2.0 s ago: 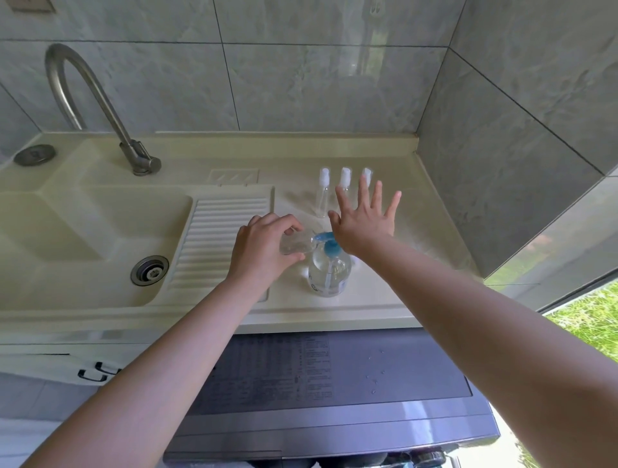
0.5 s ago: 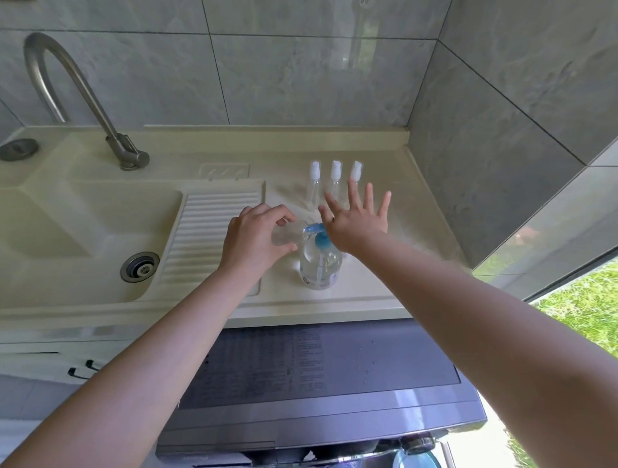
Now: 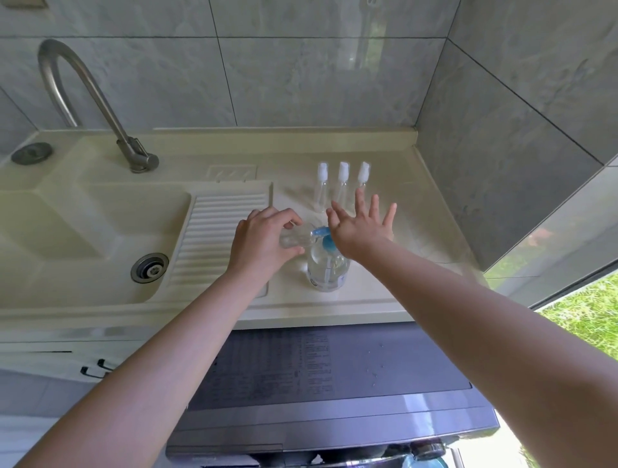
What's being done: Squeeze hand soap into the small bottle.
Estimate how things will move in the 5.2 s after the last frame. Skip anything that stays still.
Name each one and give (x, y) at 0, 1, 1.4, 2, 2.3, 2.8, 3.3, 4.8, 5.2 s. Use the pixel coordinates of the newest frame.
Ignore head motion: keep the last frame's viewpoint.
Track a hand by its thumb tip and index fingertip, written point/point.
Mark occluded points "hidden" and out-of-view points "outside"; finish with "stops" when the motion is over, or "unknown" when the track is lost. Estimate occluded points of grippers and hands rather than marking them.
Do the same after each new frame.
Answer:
right hand: (332, 210)/(336, 197) (328, 201)/(341, 178) (328, 199)/(339, 175) (331, 200)/(344, 176) (332, 204)/(342, 183) (331, 207)/(344, 186) (331, 210)/(346, 191) stops

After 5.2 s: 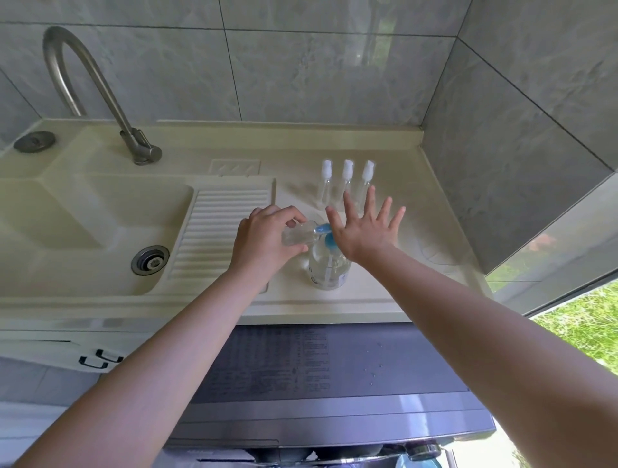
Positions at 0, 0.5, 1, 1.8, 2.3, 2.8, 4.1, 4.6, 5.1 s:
right hand: (331, 209)/(349, 192) (334, 216)/(346, 200) (335, 212)/(348, 194) (338, 207)/(347, 185) (338, 205)/(347, 183) (345, 214)/(348, 197) (333, 203)/(345, 181) (337, 209)/(342, 191) (334, 214)/(338, 198)

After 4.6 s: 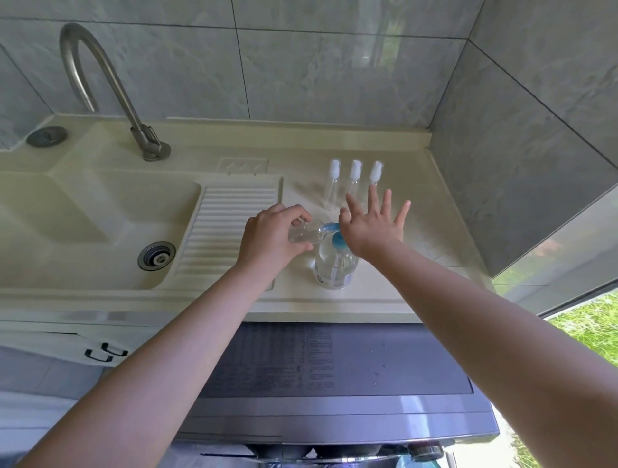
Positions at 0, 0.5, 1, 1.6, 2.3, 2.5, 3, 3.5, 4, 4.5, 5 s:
right hand: (345, 209)/(351, 191) (342, 213)/(346, 197) (343, 203)/(352, 189) (352, 216)/(348, 211) (345, 213)/(341, 205) (341, 204)/(355, 184) (340, 205)/(356, 180) (337, 205)/(352, 183) (341, 197)/(359, 170) (340, 203)/(357, 182) (341, 204)/(355, 182)

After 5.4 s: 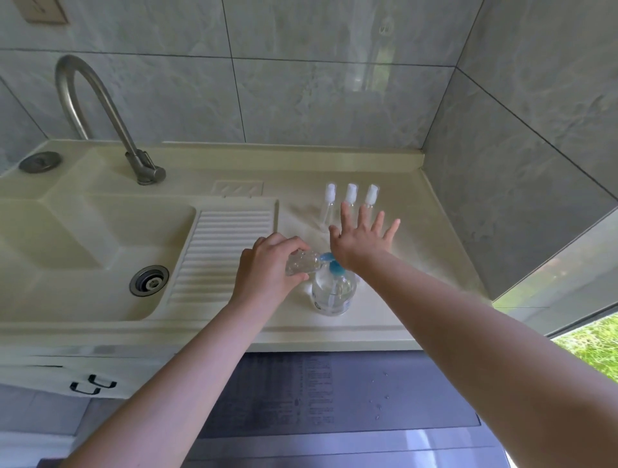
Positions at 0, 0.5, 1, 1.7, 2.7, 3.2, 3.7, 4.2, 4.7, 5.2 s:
right hand: (335, 223)/(347, 200) (333, 211)/(345, 181) (337, 223)/(347, 204) (335, 221)/(348, 201) (334, 218)/(344, 189) (337, 218)/(341, 194) (335, 210)/(342, 183) (338, 212)/(345, 186) (337, 214)/(343, 185) (335, 209)/(341, 177)

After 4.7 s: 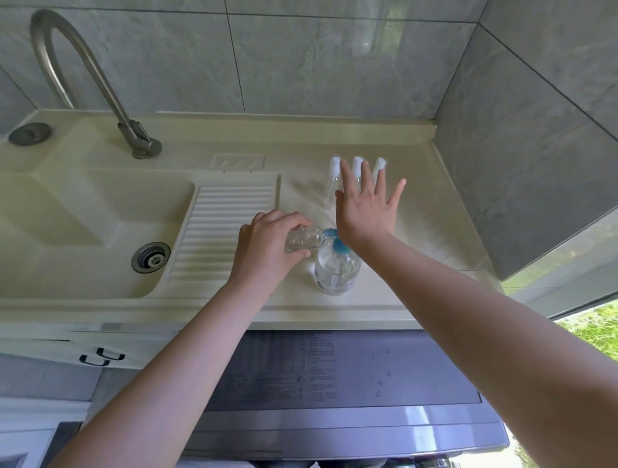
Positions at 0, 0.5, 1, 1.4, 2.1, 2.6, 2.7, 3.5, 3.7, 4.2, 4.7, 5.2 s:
right hand: (341, 191)/(348, 159) (339, 185)/(346, 150) (346, 197)/(345, 160) (347, 202)/(343, 159) (348, 200)/(343, 161) (349, 199)/(345, 159) (350, 197)/(347, 156) (350, 197)/(345, 153) (349, 201)/(344, 158) (349, 198)/(364, 169) (348, 211)/(356, 188) (351, 212)/(358, 182)

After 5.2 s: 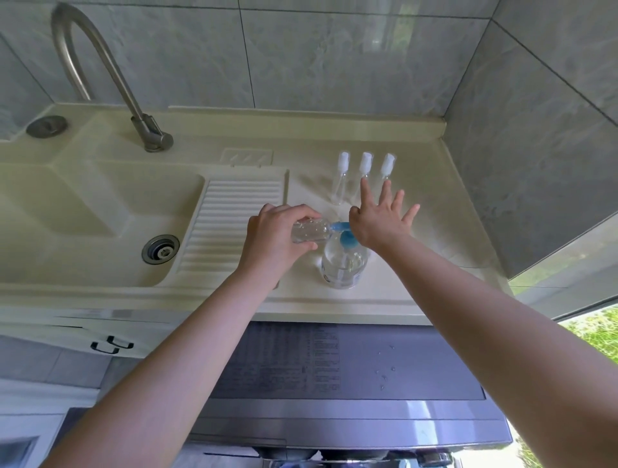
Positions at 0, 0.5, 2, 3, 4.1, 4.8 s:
right hand: (359, 206)/(367, 176) (350, 198)/(372, 163) (351, 214)/(381, 192) (352, 210)/(378, 184) (353, 211)/(373, 193) (349, 208)/(367, 188)

